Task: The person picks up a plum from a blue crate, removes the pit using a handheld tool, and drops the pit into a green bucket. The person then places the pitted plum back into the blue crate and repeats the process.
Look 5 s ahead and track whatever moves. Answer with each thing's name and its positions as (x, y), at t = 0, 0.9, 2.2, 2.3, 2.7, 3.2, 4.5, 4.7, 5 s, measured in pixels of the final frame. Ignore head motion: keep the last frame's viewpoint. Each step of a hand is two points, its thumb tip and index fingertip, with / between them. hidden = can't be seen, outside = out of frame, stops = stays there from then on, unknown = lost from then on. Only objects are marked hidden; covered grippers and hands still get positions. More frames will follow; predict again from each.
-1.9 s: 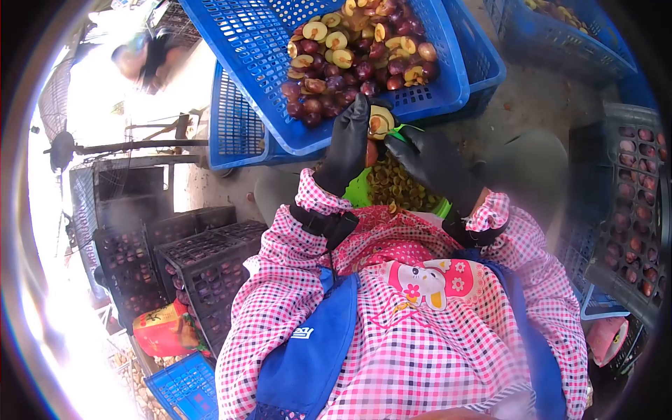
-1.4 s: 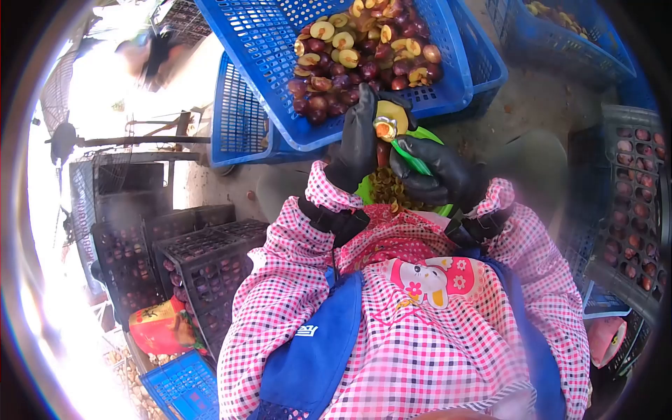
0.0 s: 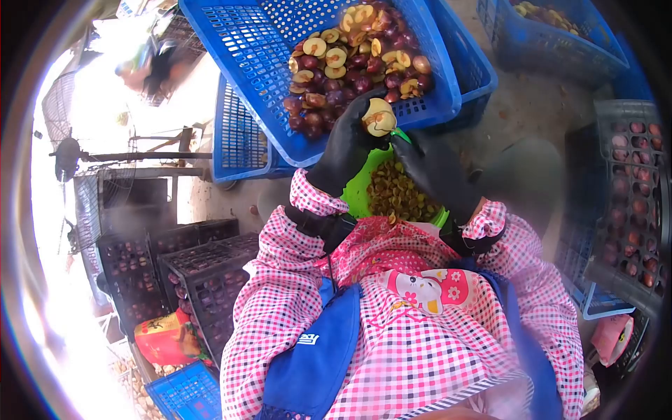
green-handled pitting tool: (398, 133) (396, 135) (403, 112) (405, 112) (395, 134) (399, 142) (392, 167) (370, 193) (377, 177)
plum half: hidden hidden (368, 65) (370, 84) (379, 124) (384, 130) (332, 111) hidden hidden
red-skinned plum half: hidden hidden (347, 88) (351, 113) (370, 156) (367, 163) (326, 148) hidden hidden
left hand: (367, 102)/(385, 104) (348, 99)/(391, 104) (355, 60)/(365, 57) (363, 102)/(364, 79) (362, 104)/(385, 111) (364, 98)/(394, 121) (283, 93)/(319, 94) (228, 97)/(217, 94) (374, 104)/(363, 92)
right hand: (396, 144)/(401, 144) (390, 145)/(391, 145) (403, 123)/(400, 123) (404, 121)/(404, 124) (393, 145)/(400, 146) (392, 153)/(398, 163) (391, 167)/(399, 198) (374, 205)/(375, 204) (378, 192)/(376, 185)

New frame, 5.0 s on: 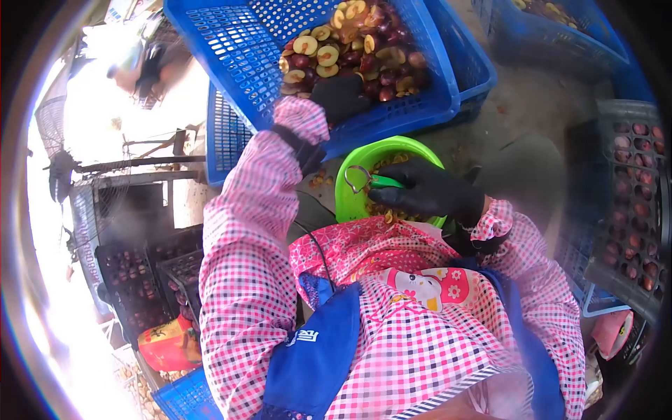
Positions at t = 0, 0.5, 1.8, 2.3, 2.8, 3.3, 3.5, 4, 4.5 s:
green-handled pitting tool: (375, 181) (399, 122) (375, 184) (395, 139) (400, 130) (394, 142) (395, 147) (395, 144) (376, 172)
plum half: hidden hidden hidden hidden (383, 122) (382, 131) (382, 135) (385, 132) (349, 121)
purple-skinned plum half: hidden hidden hidden hidden (369, 155) (375, 167) (372, 171) (372, 169) (345, 156)
left hand: (369, 103)/(358, 91) (338, 97)/(365, 89) (361, 69)/(358, 62) (369, 80)/(365, 64) (367, 112)/(389, 110) (354, 103)/(393, 119) (357, 103)/(394, 128) (354, 101)/(394, 123) (327, 105)/(331, 94)
right hand: (376, 196)/(374, 188) (397, 135)/(403, 140) (376, 203)/(382, 188) (391, 156)/(395, 151) (401, 141)/(408, 138) (391, 151)/(391, 152) (390, 155)/(387, 154) (395, 149)/(398, 172) (385, 173)/(392, 202)

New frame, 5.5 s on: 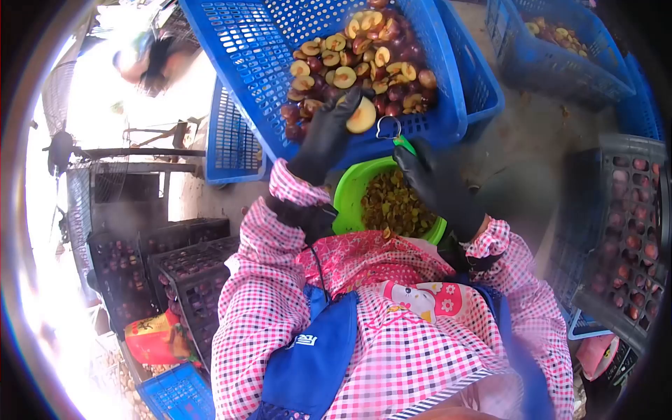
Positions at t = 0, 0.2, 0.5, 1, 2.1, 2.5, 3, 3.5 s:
green-handled pitting tool: (400, 141) (389, 153) (387, 159) (385, 187) (389, 153) (392, 171) (368, 202) (379, 178)
plum half: (360, 114) (370, 141) (375, 145) (386, 141) hidden hidden hidden hidden
left hand: (369, 106)/(368, 94) (351, 112)/(380, 121) (347, 117)/(384, 126) (343, 98)/(393, 115) (357, 119)/(382, 129) (366, 120)/(391, 135) (224, 77)/(225, 80) (337, 74)/(339, 69)
right hand: (398, 155)/(401, 157) (389, 165)/(395, 170) (385, 170)/(388, 176) (396, 175)/(397, 219) (389, 167)/(394, 171) (396, 168)/(397, 200) (376, 207)/(381, 226) (383, 190)/(375, 195)

